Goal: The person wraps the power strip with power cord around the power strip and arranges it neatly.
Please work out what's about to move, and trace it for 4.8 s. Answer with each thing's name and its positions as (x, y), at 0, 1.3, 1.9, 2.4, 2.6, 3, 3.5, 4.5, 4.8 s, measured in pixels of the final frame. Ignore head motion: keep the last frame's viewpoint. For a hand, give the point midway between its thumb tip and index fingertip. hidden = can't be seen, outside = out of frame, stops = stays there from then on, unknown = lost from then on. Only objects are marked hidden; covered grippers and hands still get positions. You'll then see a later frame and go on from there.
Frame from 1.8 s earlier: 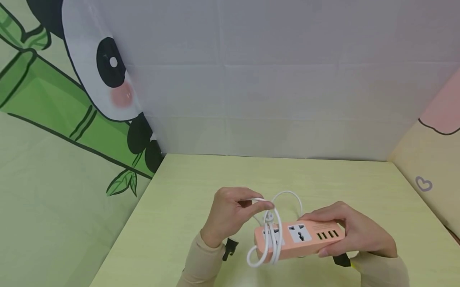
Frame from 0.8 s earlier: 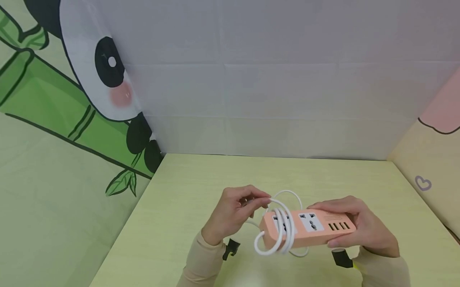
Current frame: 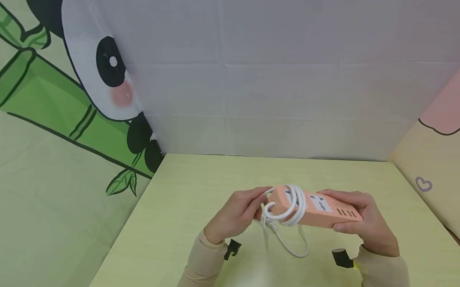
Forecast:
pink power strip with white cord: (315, 209) (312, 180) (308, 178) (308, 176) (310, 176) (313, 172) (319, 170) (311, 173) (304, 179)
left hand: (265, 195) (267, 204) (266, 206) (263, 203) (264, 202) (260, 203) (260, 197) (254, 191) (252, 192)
right hand: (320, 209) (317, 184) (314, 182) (313, 181) (314, 181) (318, 178) (320, 176) (312, 179) (306, 183)

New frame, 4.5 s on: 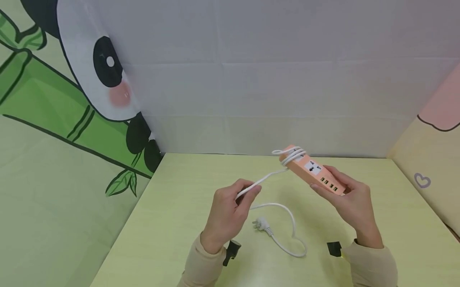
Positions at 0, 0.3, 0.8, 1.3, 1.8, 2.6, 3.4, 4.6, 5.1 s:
pink power strip with white cord: (310, 171) (304, 177) (298, 196) (300, 209) (300, 226) (301, 243) (302, 237) (309, 201) (316, 187)
left hand: (254, 190) (252, 191) (253, 194) (253, 197) (250, 199) (262, 200) (267, 203) (261, 204) (267, 201)
right hand: (312, 177) (306, 181) (300, 198) (302, 209) (303, 224) (305, 238) (307, 230) (315, 199) (321, 188)

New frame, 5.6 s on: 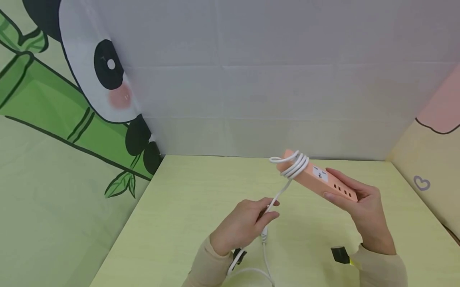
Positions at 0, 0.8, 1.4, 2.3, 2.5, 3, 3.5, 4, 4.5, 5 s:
pink power strip with white cord: (316, 178) (314, 172) (314, 170) (310, 173) (309, 174) (307, 176) (302, 182) (298, 187) (294, 194) (292, 202)
left hand: (272, 210) (267, 213) (262, 200) (251, 193) stops
right hand: (321, 181) (319, 178) (318, 176) (313, 178) (313, 178) (309, 181) (305, 185) (300, 189) (296, 196) (294, 203)

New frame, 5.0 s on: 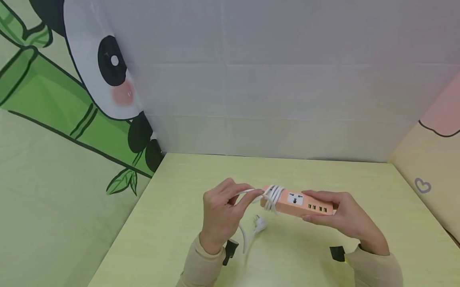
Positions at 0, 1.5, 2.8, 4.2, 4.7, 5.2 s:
pink power strip with white cord: (295, 203) (295, 223) (300, 228) (315, 210) (314, 205) (313, 200)
left hand: (252, 193) (254, 194) (265, 194) (267, 203) (265, 208) (267, 212)
right hand: (297, 204) (298, 223) (305, 223) (320, 209) (320, 204) (319, 199)

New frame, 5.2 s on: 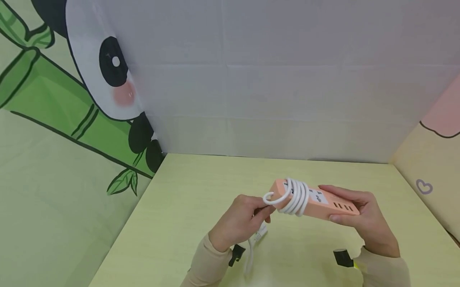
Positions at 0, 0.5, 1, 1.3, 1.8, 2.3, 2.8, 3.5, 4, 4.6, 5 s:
pink power strip with white cord: (313, 201) (311, 200) (307, 198) (308, 195) (306, 194) (304, 192) (304, 191) (306, 188) (306, 187) (309, 185) (313, 182)
right hand: (319, 200) (316, 199) (313, 198) (313, 195) (312, 193) (311, 192) (310, 191) (311, 189) (312, 188) (314, 186) (318, 185)

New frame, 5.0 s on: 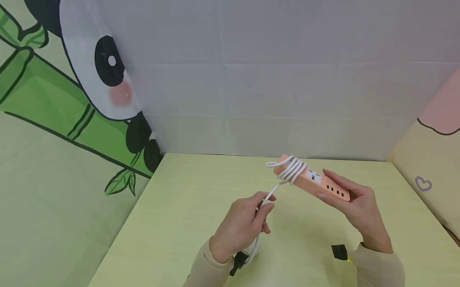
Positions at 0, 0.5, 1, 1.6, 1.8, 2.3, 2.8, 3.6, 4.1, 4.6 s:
pink power strip with white cord: (310, 180) (311, 178) (308, 178) (311, 176) (311, 176) (311, 175) (309, 178) (304, 191) (303, 204) (303, 202)
left hand: (268, 205) (266, 197) (270, 203) (272, 215) (274, 217) (270, 204) (267, 198) (262, 199) (256, 204) (255, 202)
right hand: (316, 184) (317, 183) (314, 183) (318, 182) (318, 182) (318, 181) (315, 183) (309, 194) (309, 205) (308, 204)

